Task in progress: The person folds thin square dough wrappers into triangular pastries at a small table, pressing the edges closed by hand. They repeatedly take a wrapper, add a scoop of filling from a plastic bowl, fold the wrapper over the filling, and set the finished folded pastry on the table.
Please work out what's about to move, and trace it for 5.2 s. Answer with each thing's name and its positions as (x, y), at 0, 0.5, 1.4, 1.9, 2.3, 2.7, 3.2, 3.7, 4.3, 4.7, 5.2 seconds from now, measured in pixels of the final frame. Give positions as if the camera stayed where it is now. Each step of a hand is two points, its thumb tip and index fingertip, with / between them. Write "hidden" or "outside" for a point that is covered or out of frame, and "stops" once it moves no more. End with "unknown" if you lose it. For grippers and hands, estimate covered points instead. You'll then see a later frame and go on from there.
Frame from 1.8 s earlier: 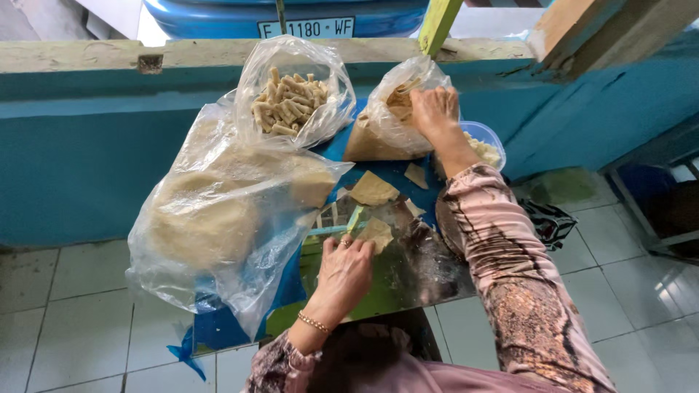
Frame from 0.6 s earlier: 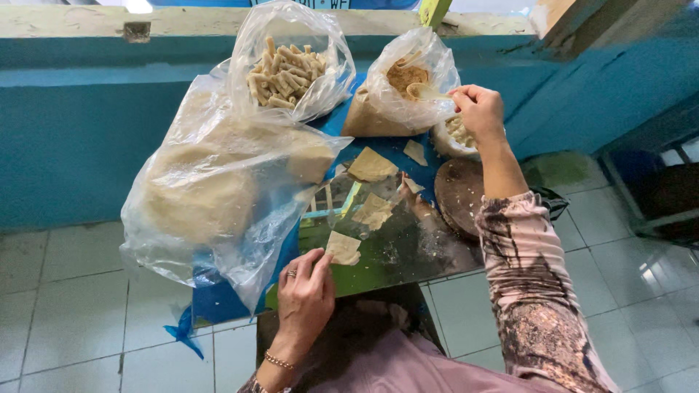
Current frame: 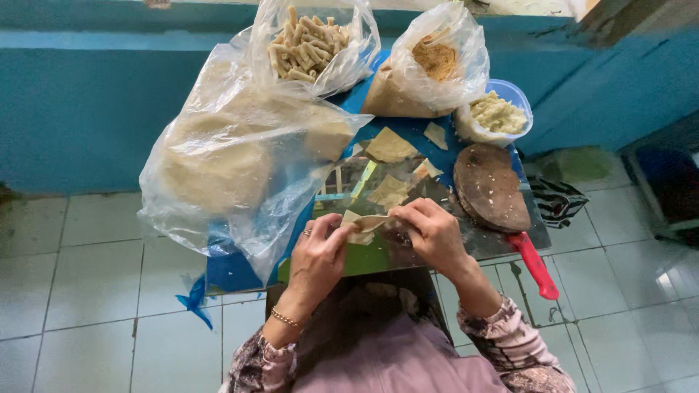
small white plastic spoon: (377, 222) (370, 225) (434, 72) (434, 72) (434, 72) (434, 72) (434, 72) (434, 72) (434, 72) (434, 72) hidden
left hand: (344, 242)/(350, 225) (342, 247)/(351, 231) (345, 243)/(349, 231) (344, 240)/(336, 238) (351, 243)/(346, 236) (350, 240)/(346, 227) (345, 247)/(338, 239) (347, 242)/(341, 238) (355, 244)/(353, 238) (350, 232)/(349, 232) (353, 246)/(351, 245)
right hand: (405, 220)/(394, 211) (396, 242)/(387, 226) (464, 70)/(460, 44) (371, 232)/(375, 224) (373, 240)/(370, 227) (374, 241)/(369, 226) (371, 244)/(365, 230) (368, 248)/(362, 232) (363, 236)/(363, 231) (361, 245)/(360, 231) (359, 239)/(367, 233)

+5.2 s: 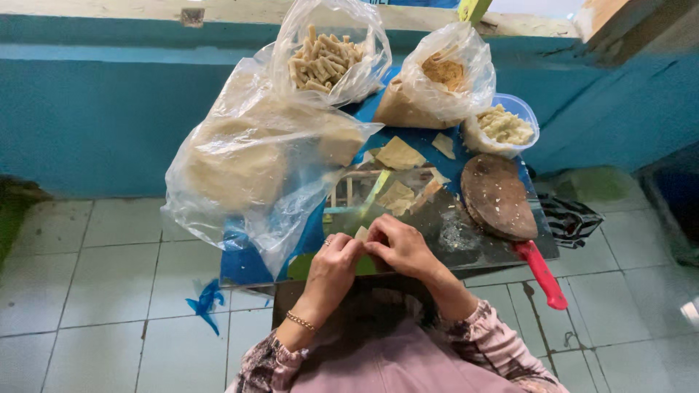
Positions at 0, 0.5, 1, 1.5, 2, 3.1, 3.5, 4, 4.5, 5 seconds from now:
pale square dough wrapper: (362, 235) (363, 244) (364, 242) (370, 246) (362, 238) hidden hidden hidden hidden hidden
left hand: (361, 249)/(359, 249) (355, 258)/(358, 252) (361, 252)/(358, 252) (359, 254)/(358, 253) (355, 238)/(356, 231) (382, 208)/(374, 195) (385, 213)/(388, 199) (385, 221)/(395, 209) (390, 224)/(397, 212) (387, 227)/(394, 216)
right hand: (367, 244)/(375, 238) (366, 255)/(370, 251) (368, 256)/(372, 250) (378, 259)/(374, 250) (371, 261)/(370, 236) (497, 130)/(513, 134) (481, 151)/(484, 136) (438, 195)/(420, 181) (445, 95)/(453, 89) (450, 72)/(445, 68)

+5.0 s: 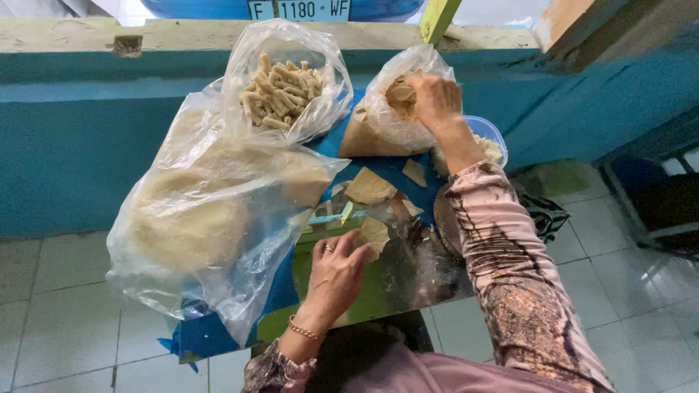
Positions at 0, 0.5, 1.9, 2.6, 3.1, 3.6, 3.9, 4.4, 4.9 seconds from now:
small white plastic spoon: hidden (423, 95) (422, 104) (380, 226) (399, 197) (409, 112) stops
left hand: (362, 262)/(368, 250) (359, 259)/(363, 244) (355, 250)/(355, 241) (359, 252)/(376, 230) (347, 240)/(345, 235) (352, 232)/(347, 229) (358, 238)/(348, 233) (356, 234)/(348, 230) (361, 233)/(357, 230)
right hand: (415, 91)/(410, 87) (444, 97)/(437, 99) (444, 103)/(440, 105) (408, 232)/(397, 224) (424, 197)/(421, 192) (420, 114)/(419, 99) (410, 211)/(412, 215) (401, 220)/(405, 219) (387, 232)/(390, 224)

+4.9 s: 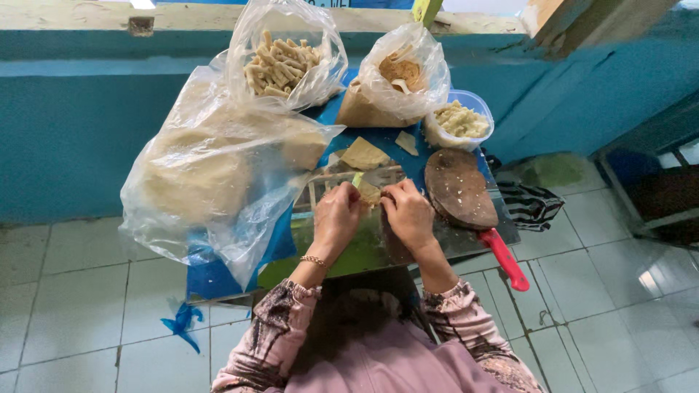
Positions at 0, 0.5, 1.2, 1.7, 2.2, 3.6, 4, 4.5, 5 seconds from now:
ragged dough wrapper: (368, 193) (365, 194) (370, 209) (366, 206) (364, 206) (362, 198) (353, 189) (364, 202) (354, 205)
left hand: (357, 200)/(354, 197) (361, 210)/(361, 205) (362, 217)/(362, 215) (361, 222)/(361, 217) (357, 207)/(356, 207) (350, 204)/(357, 193) (338, 195)/(338, 182) (352, 200)/(351, 202) (340, 201)/(346, 203)
right hand: (382, 200)/(384, 193) (375, 211)/(373, 198) (372, 218)/(376, 211) (370, 216)/(371, 211) (368, 217)/(368, 212) (376, 220)/(368, 202) (364, 193)/(357, 173) (377, 191)/(368, 193) (367, 196)/(355, 191)

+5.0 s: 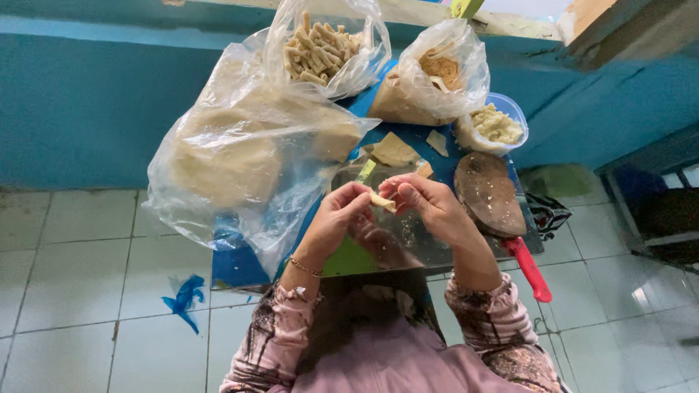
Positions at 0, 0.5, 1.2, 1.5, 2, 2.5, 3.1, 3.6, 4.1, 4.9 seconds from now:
ragged dough wrapper: (382, 202) (367, 51) (386, 210) (390, 209) (386, 226) (388, 226) (379, 225) stops
left hand: (366, 196)/(371, 199) (355, 185)/(369, 187) (380, 221)/(381, 209) (378, 216)/(379, 211) (383, 227)/(381, 223) (379, 222)/(378, 215) (370, 217)/(370, 207) (371, 239)/(370, 235) (370, 245)/(381, 237) (370, 240)/(370, 240)
right hand: (400, 194)/(386, 188) (370, 42)/(364, 31) (394, 219)/(396, 206) (396, 223)/(401, 196) (391, 231)/(391, 223) (396, 234)/(401, 223) (384, 249)/(382, 237) (387, 251)/(382, 240) (391, 240)/(396, 230) (387, 245)/(381, 230)

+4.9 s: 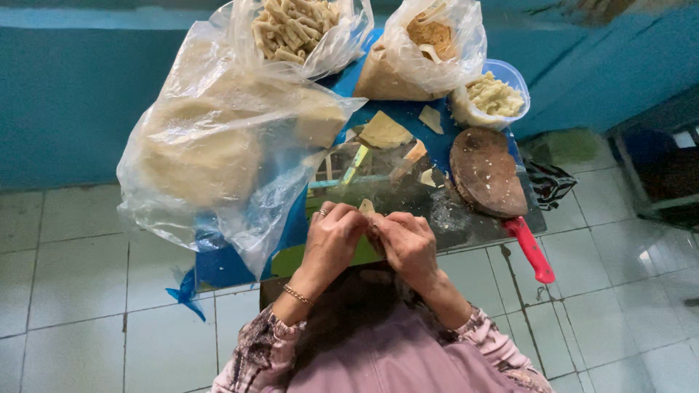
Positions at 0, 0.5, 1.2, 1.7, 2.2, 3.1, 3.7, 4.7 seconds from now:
left hand: (362, 226)/(362, 226) (362, 229)/(361, 228) (360, 228)/(358, 228) (355, 223)/(355, 223) (353, 211)/(359, 203) (349, 208)/(350, 200) (377, 150)/(380, 129) (393, 174)/(397, 151)
right hand: (380, 230)/(373, 215) (375, 222)/(376, 216) (377, 224)/(374, 218) (372, 211)/(373, 204) (375, 217)/(367, 198) (391, 130)/(390, 122) (388, 106)/(386, 107) (425, 181)/(416, 169)

